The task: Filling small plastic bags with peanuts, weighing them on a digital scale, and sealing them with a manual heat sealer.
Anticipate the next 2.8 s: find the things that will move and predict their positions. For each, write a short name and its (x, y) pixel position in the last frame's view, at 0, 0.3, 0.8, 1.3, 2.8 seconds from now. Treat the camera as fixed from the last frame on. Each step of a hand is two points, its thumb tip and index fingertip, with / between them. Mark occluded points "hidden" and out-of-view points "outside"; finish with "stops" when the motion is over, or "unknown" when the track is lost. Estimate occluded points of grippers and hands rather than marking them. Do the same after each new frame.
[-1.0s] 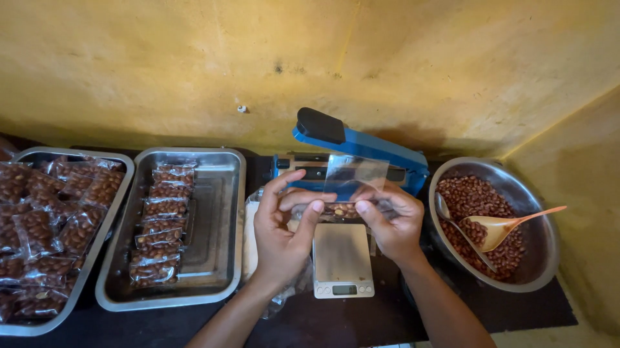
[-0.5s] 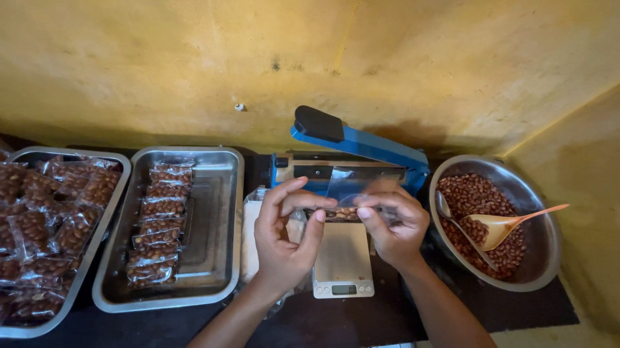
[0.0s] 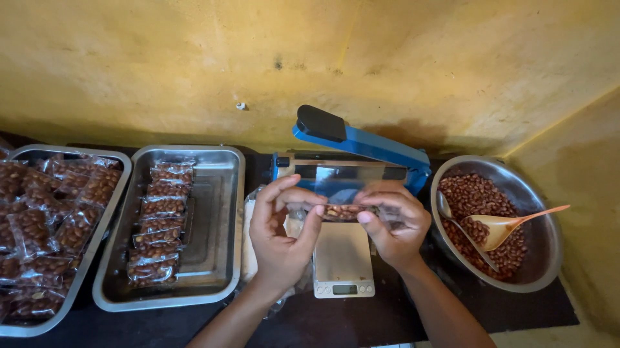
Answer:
small clear bag of peanuts: (343, 205) (343, 203) (324, 196) (322, 183) (321, 172)
blue manual heat sealer: (361, 145) (361, 145) (361, 145) (361, 145) (349, 152)
left hand: (322, 207)/(298, 177) (322, 205)/(302, 178) (321, 218)/(303, 187) (314, 190)/(315, 180) (310, 179)/(311, 168)
right hand: (361, 211)/(361, 202) (364, 202)/(363, 202) (344, 186)/(343, 188) (330, 192)/(336, 174) (372, 157)/(354, 141)

